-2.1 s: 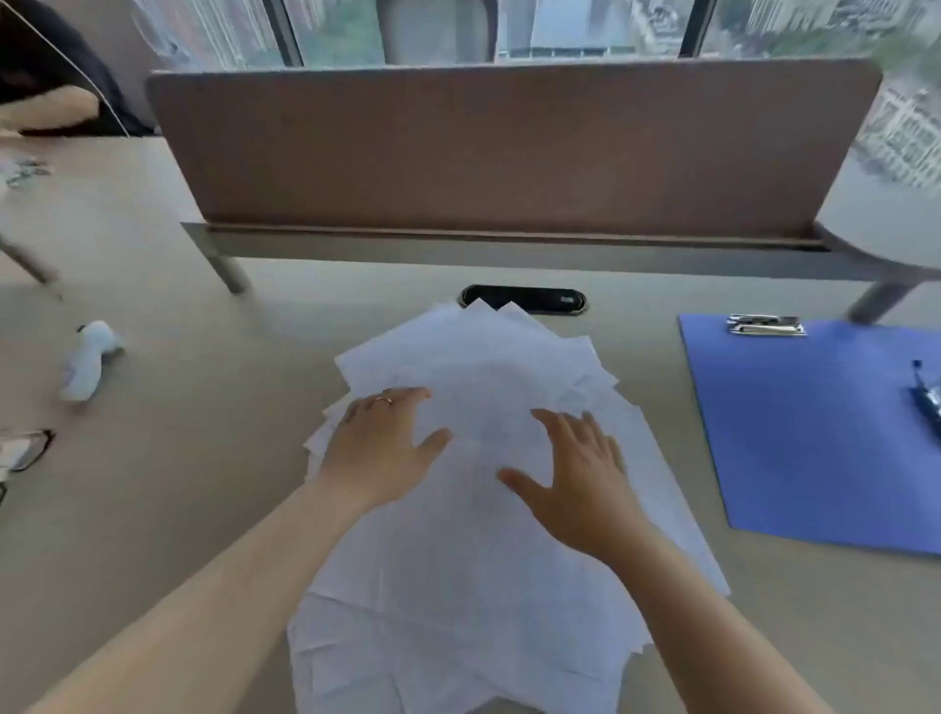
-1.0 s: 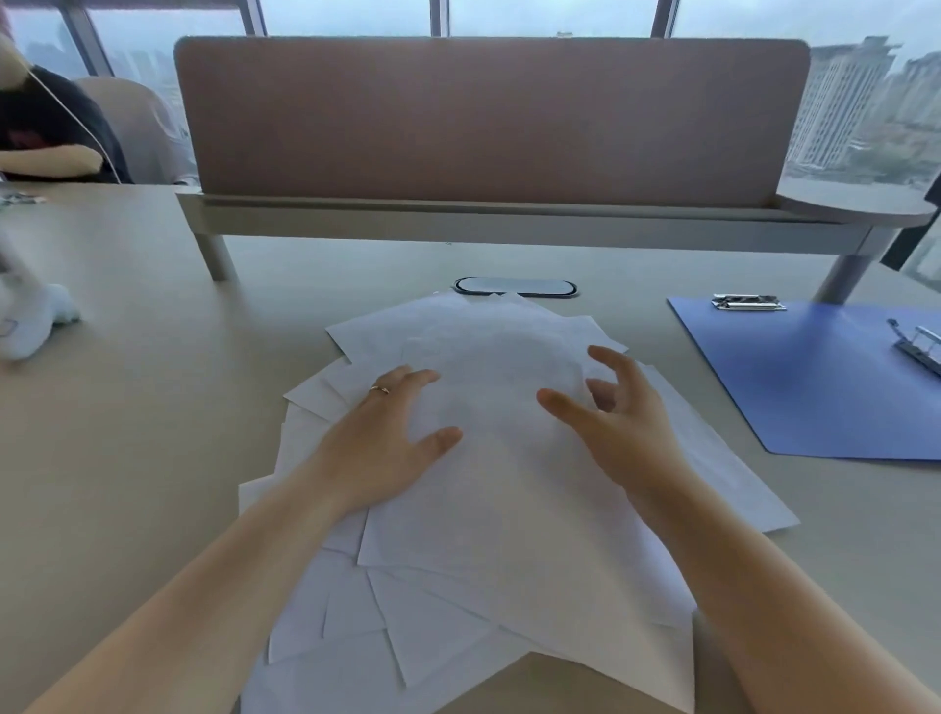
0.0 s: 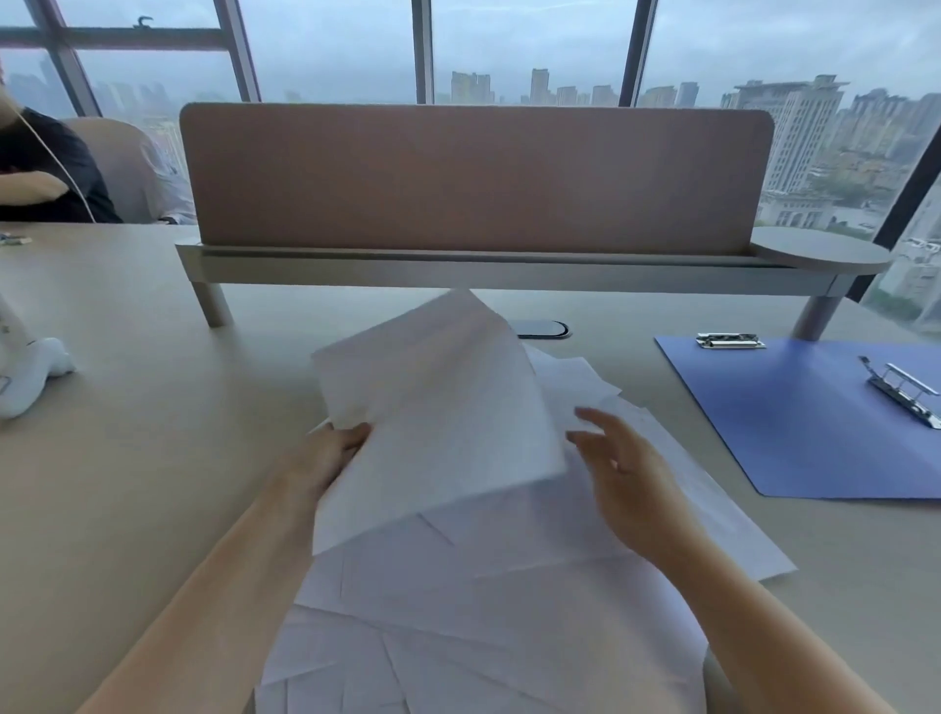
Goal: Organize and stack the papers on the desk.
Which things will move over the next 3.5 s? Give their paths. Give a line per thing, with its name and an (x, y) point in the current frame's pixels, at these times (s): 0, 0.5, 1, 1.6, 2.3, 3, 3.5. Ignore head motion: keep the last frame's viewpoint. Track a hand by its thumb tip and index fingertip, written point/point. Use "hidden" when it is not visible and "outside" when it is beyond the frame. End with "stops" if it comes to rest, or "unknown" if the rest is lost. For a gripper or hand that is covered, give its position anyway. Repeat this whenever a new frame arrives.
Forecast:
stack of white paper sheets: (434, 415) (422, 387) (449, 496) (470, 512) (475, 515) (498, 505) (428, 384)
left hand: (370, 425)/(375, 427) (372, 433)/(380, 437) (394, 424)/(381, 455) (411, 431)/(372, 453) (418, 427)/(391, 457) (436, 421)/(423, 442) (366, 391)/(394, 402)
right hand: (575, 434)/(569, 407) (509, 518)/(544, 428) (555, 523)/(549, 523) (577, 447)/(607, 401) (591, 455)/(600, 388) (581, 448)/(572, 449) (599, 403)/(579, 419)

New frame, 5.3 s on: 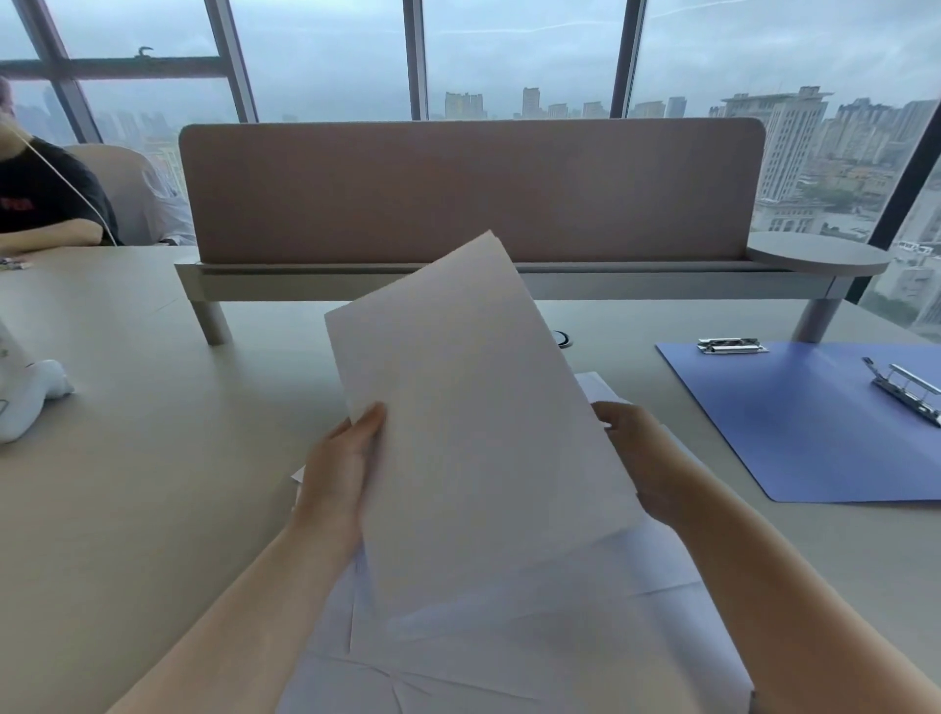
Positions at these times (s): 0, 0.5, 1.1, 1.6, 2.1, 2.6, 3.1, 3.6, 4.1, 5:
stack of white paper sheets: (470, 427) (466, 429) (419, 379) (404, 374) (413, 370) (485, 429) (485, 302) (501, 347) (375, 361) (440, 399)
left hand: (393, 408)/(412, 404) (389, 404)/(386, 383) (369, 418)/(377, 426) (390, 412)/(391, 403) (372, 404)/(381, 398) (392, 404)/(404, 387) (390, 310)/(332, 245) (435, 391)/(447, 386) (356, 401)/(368, 395) (396, 409)/(417, 412)
right hand: (569, 435)/(562, 435) (564, 460)/(546, 455) (524, 510)/(577, 423) (457, 509)/(474, 428) (496, 481)/(529, 448) (585, 419)/(575, 412) (590, 316)/(575, 313) (553, 422)/(543, 421) (672, 369)/(624, 401) (539, 455)/(526, 442)

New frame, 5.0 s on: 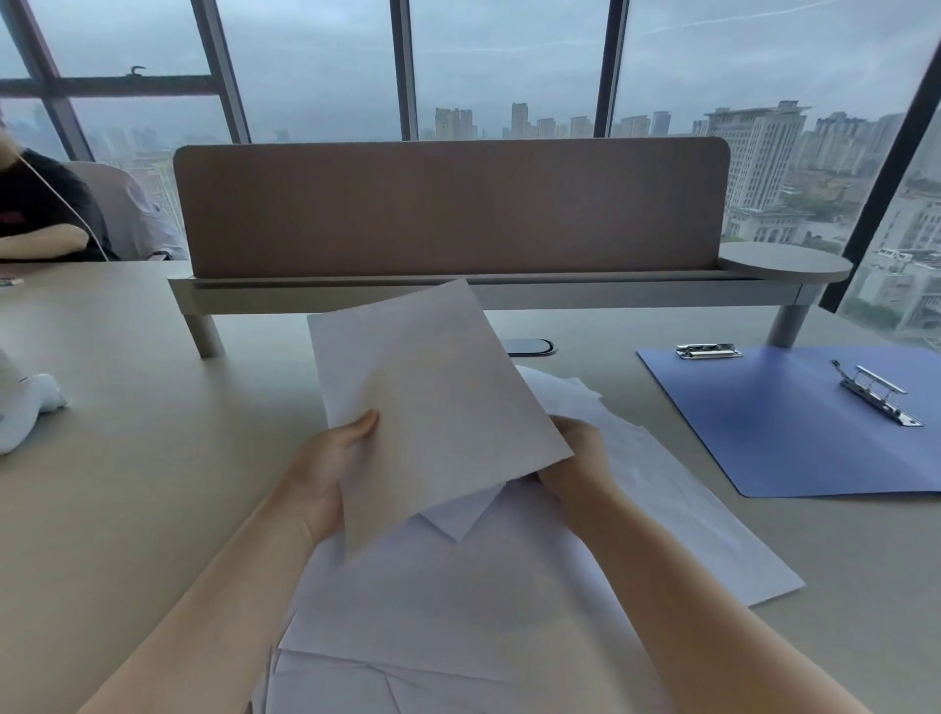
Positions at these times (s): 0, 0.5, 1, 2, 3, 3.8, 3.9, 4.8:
stack of white paper sheets: (426, 405) (446, 445) (463, 455) (420, 407) (427, 417) (449, 426) (445, 420) (456, 447)
left hand: (384, 415)/(404, 418) (396, 435)/(402, 436) (411, 445)/(417, 439) (359, 414)/(370, 417) (369, 427)/(391, 432) (374, 405)/(392, 398) (369, 397)/(387, 389) (393, 431)/(406, 429)
right hand: (522, 457)/(509, 445) (546, 472)/(519, 440) (550, 434)/(544, 439) (544, 413)/(530, 438) (504, 447)/(497, 433) (546, 441)/(516, 412) (547, 437)/(512, 413) (522, 421)/(509, 429)

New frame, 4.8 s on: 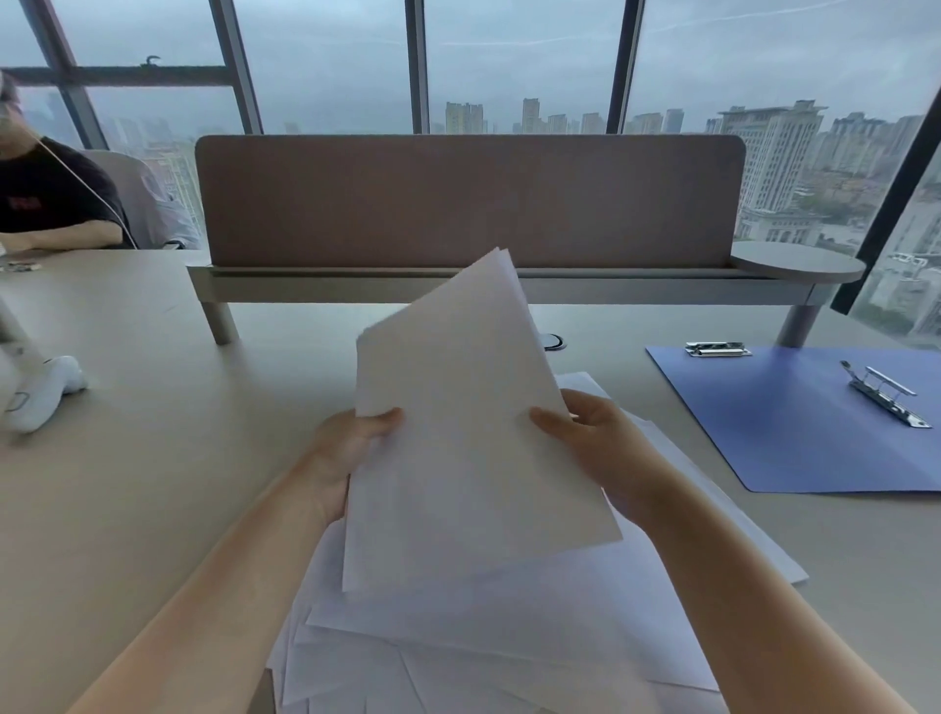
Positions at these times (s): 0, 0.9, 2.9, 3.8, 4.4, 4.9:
stack of white paper sheets: (468, 434) (423, 385) (384, 356) (416, 375) (440, 412) (471, 419)
left hand: (406, 418)/(419, 417) (365, 389)/(386, 392) (355, 406)/(369, 396) (389, 410)/(406, 426) (371, 398)/(382, 392) (400, 389)/(408, 375)
right hand: (534, 411)/(520, 418) (557, 448)/(585, 456) (588, 425)/(588, 419) (507, 497)/(538, 518) (544, 444)/(569, 465) (554, 395)/(528, 412)

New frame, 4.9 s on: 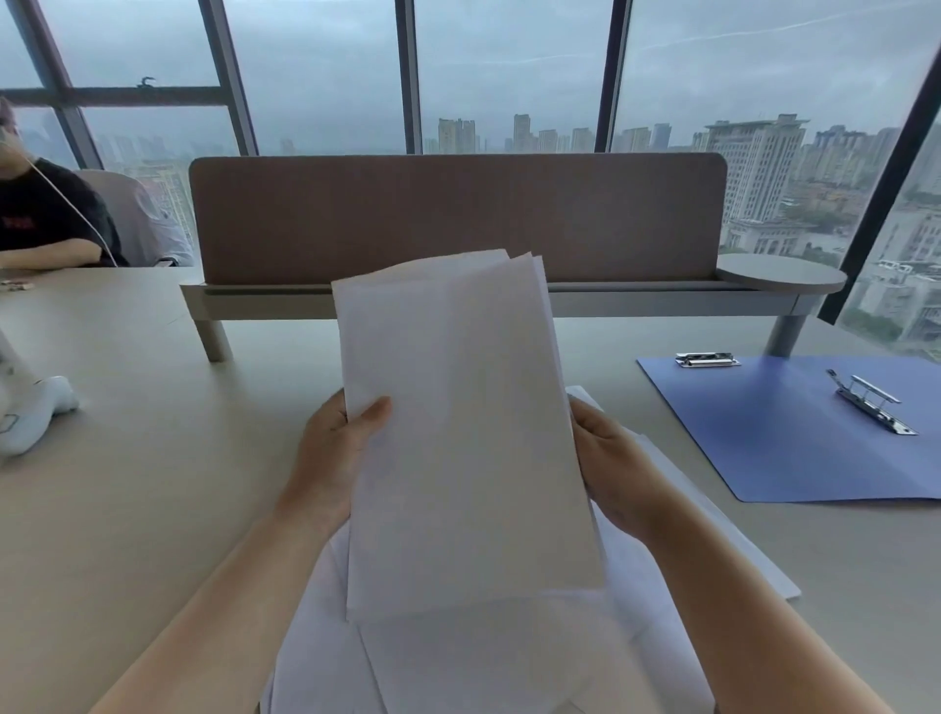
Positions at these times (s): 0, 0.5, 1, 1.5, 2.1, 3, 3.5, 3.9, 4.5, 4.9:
stack of white paper sheets: (463, 434) (478, 350) (481, 352) (465, 434) (407, 369) (350, 346) (355, 346) (356, 340) (432, 388) (442, 408)
pile of loose white papers: (515, 626) (515, 626) (515, 626) (515, 626) (515, 626) (517, 527) (490, 528) stops
left hand: (393, 406)/(400, 392) (395, 343)/(389, 324) (415, 379)/(420, 365) (408, 420)/(400, 438) (392, 415)/(401, 430) (355, 398)/(362, 404) (355, 393)/(374, 388) (355, 392)/(374, 393) (389, 407)/(398, 401) (390, 421)/(384, 393)
right hand: (545, 409)/(519, 427) (542, 408)/(523, 400) (528, 435)/(525, 412) (531, 456)/(525, 448) (543, 429)/(559, 430) (493, 471)/(557, 427) (482, 489)/(506, 425) (467, 483)/(507, 437) (537, 397)/(526, 392) (543, 398)/(522, 404)

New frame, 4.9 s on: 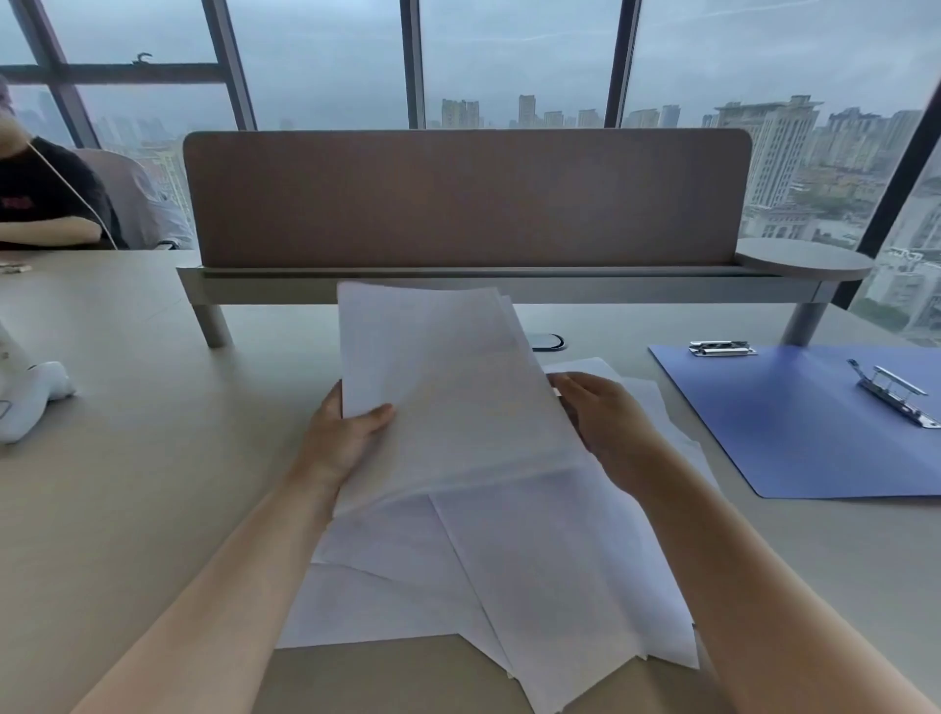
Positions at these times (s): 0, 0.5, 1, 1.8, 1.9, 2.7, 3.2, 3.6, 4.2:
stack of white paper sheets: (448, 397) (403, 355) (451, 391) (468, 331) (467, 332) (354, 337) (361, 335) (373, 328) (371, 332)
left hand: (395, 411)/(389, 381) (377, 407)/(374, 402) (380, 393)/(392, 384) (411, 377)/(412, 368) (413, 390)/(422, 385) (359, 397)/(353, 392) (358, 408)/(363, 394) (364, 394)/(364, 397) (362, 394)/(367, 406)
right hand: (555, 387)/(532, 394) (522, 476)/(590, 433) (572, 408)/(560, 405) (528, 384)/(522, 388) (520, 395)/(515, 402) (493, 491)/(538, 420) (477, 457)/(528, 409) (483, 455)/(548, 426) (539, 440)/(557, 455)

